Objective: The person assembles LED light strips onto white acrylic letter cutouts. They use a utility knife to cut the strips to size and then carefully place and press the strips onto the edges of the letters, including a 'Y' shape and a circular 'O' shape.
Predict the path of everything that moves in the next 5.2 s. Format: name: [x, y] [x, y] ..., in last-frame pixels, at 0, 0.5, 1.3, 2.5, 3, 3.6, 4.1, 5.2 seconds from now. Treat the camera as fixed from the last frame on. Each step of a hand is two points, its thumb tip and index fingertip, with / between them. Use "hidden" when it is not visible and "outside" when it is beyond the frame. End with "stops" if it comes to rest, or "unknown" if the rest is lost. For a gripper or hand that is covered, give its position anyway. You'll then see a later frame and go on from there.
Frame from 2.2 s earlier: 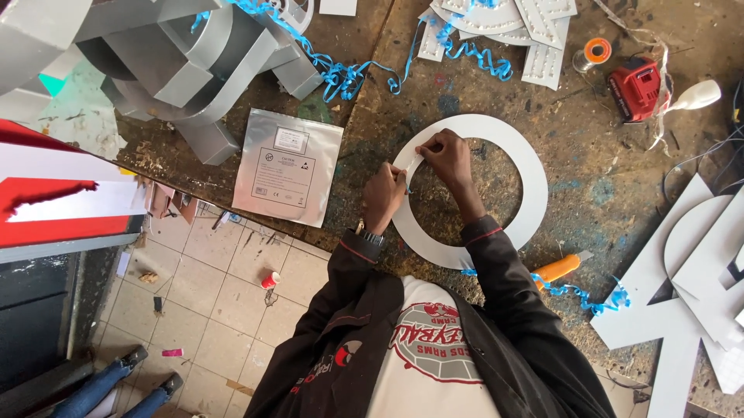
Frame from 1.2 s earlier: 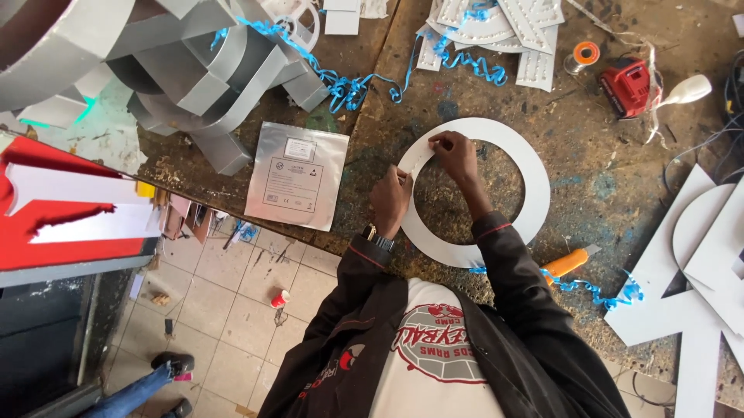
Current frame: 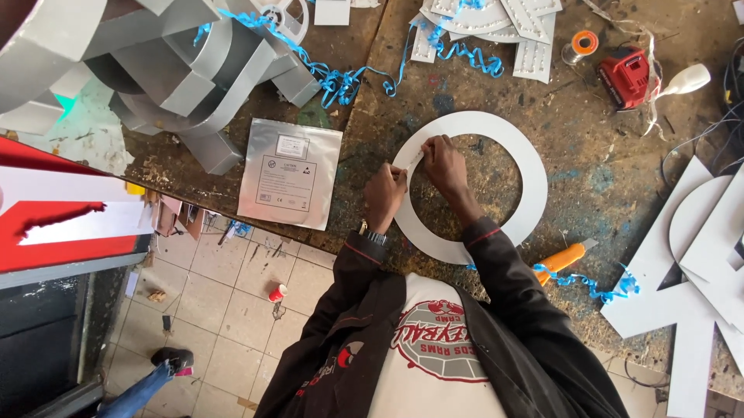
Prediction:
white acrylic O-shaped ring: [468, 188] [468, 188] [468, 188] [446, 200] [431, 196] [440, 196] stops
white LED strip with blue backing: [414, 163] [413, 163] [412, 163] [435, 145] [438, 136] [432, 135] [437, 137] [433, 129]
left hand: [403, 171]/[399, 175] [404, 171]/[399, 176] [402, 170]/[398, 174] [417, 155]/[419, 149] [424, 124]/[433, 123] [416, 127]/[422, 124] [426, 123]/[433, 117] [410, 113]/[419, 113]
right hand: [422, 146]/[427, 148] [420, 146]/[427, 146] [420, 145]/[427, 144] [448, 150]/[462, 133] [446, 150]/[450, 135] [450, 146]/[450, 134] [450, 147]/[453, 139] [456, 145]/[456, 137]

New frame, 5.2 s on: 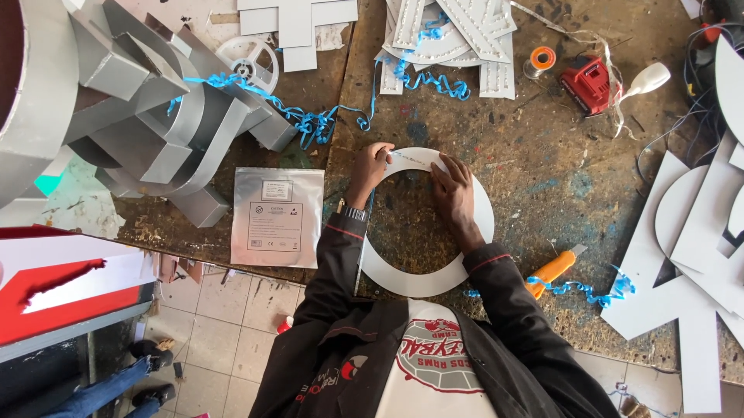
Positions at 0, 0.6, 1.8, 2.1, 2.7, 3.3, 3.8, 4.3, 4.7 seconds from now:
white LED strip with blue backing: [407, 159] [410, 162] [406, 167] [382, 175] [385, 165] [350, 185] [404, 151] [447, 156] [453, 161]
left hand: [383, 146]/[392, 144] [405, 157]/[397, 156] [405, 165]/[395, 171] [361, 181]/[355, 187] [352, 156]/[348, 155] [269, 229]/[262, 219] [330, 150]/[334, 137] [439, 154]/[437, 153] [450, 146]/[443, 126]
right hand: [431, 172]/[430, 164] [431, 172]/[430, 165] [406, 183]/[416, 159] [406, 182]/[416, 160] [406, 183]/[416, 160] [409, 174]/[417, 158] [453, 167]/[469, 156] [458, 167]/[465, 163] [464, 170]/[465, 164]

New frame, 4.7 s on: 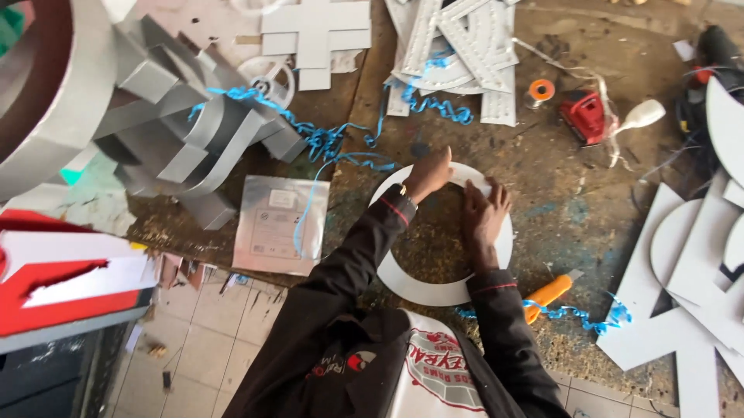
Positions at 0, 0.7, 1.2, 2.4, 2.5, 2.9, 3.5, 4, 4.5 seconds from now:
white acrylic O-shaped ring: [441, 235] [441, 235] [441, 235] [441, 235] [441, 235] [441, 235] [441, 235] [444, 240] [433, 253]
white LED strip with blue backing: [456, 180] [454, 179] [454, 178] [428, 173] [427, 174] [427, 176] [426, 176] [419, 177] [420, 186]
left hand: [453, 166]/[448, 147] [452, 170]/[444, 171] [448, 171]/[448, 169] [414, 167]/[409, 168] [415, 170]/[409, 171] [416, 174]/[412, 176] [416, 176]/[412, 178] [421, 176]/[394, 161] [400, 185]/[400, 190]
right hand: [465, 188]/[467, 182] [464, 190]/[468, 185] [464, 190]/[467, 184] [430, 195]/[450, 171] [428, 195]/[448, 169] [425, 192]/[441, 172] [418, 194]/[437, 171] [429, 182]/[427, 170] [446, 192]/[454, 185]

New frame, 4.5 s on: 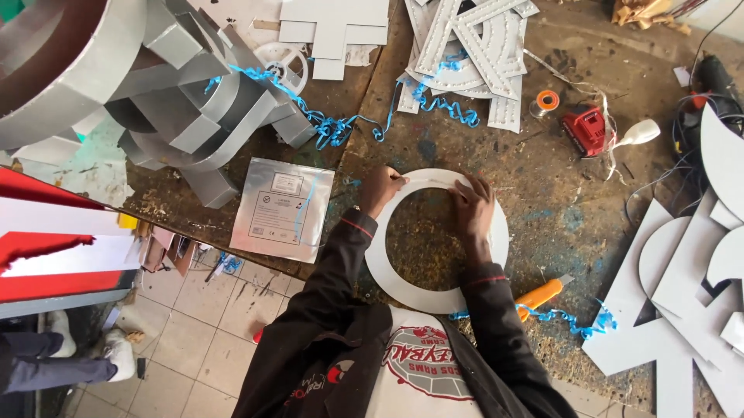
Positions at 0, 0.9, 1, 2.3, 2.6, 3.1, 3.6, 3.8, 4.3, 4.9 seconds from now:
white LED strip with blue backing: [423, 180] [422, 186] [422, 185] [453, 172] [450, 172] [411, 167] [427, 174] [443, 168] [452, 170] [463, 172]
left hand: [404, 178]/[403, 183] [411, 185]/[406, 187] [411, 185]/[406, 185] [443, 164]/[438, 165] [444, 161]/[436, 165] [308, 149]/[303, 151] [419, 171]/[417, 156] [437, 165]/[435, 157] [438, 164]/[436, 164] [459, 166]/[460, 150]
right hand: [448, 188]/[456, 181] [421, 201]/[432, 179] [437, 193]/[433, 180] [454, 196]/[476, 178] [443, 200]/[465, 176] [444, 198]/[466, 176] [442, 197]/[464, 175] [443, 195]/[465, 173] [474, 194]/[486, 168] [490, 209]/[500, 201]

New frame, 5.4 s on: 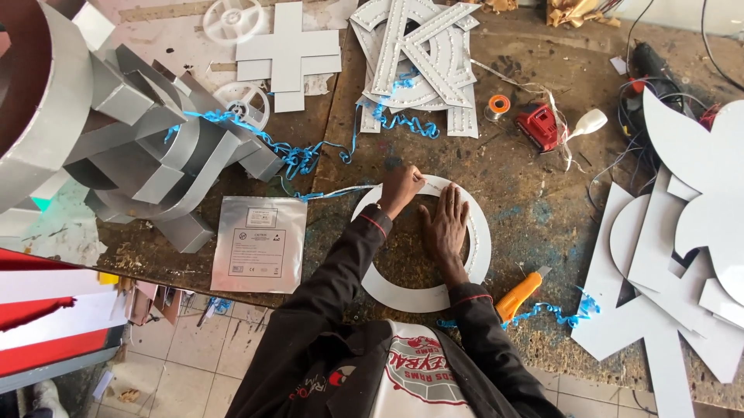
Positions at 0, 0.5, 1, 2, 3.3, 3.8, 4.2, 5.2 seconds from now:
white LED strip with blue backing: [431, 185] [428, 187] [426, 189] [422, 190] [406, 186] [406, 185] [419, 183] [405, 177]
left hand: [425, 179]/[420, 179] [425, 181]/[416, 187] [418, 180]/[404, 193] [416, 183]/[407, 194] [403, 180]/[400, 178] [392, 187]/[388, 185] [393, 186]/[393, 188] [381, 169]/[379, 169]
right hand: [417, 207]/[444, 188] [416, 205]/[444, 186] [416, 206]/[441, 189] [405, 211]/[430, 188] [402, 203]/[409, 182] [423, 197]/[428, 186] [446, 206]/[454, 197] [412, 204]/[436, 182]

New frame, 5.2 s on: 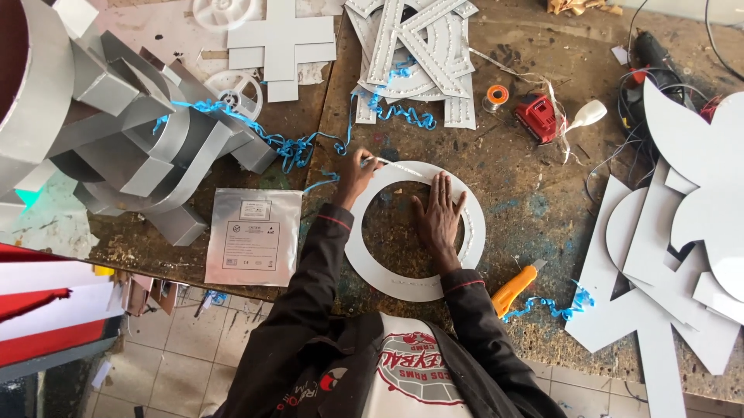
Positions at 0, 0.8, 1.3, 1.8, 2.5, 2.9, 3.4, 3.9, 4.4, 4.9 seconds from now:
left hand: [379, 160]/[376, 160] [376, 165]/[371, 169] [381, 171]/[374, 177] [386, 172]/[390, 166] [403, 177]/[403, 182] [390, 174]/[384, 185] [400, 172]/[395, 176] [404, 172]/[393, 188] stops
right hand: [410, 196]/[435, 174] [400, 192]/[424, 172] [387, 193]/[408, 169] [387, 189]/[410, 169] [401, 189]/[412, 178] [402, 188]/[413, 175] [404, 187]/[416, 174] [406, 186]/[418, 173] [402, 191]/[418, 173] [403, 194]/[413, 174]

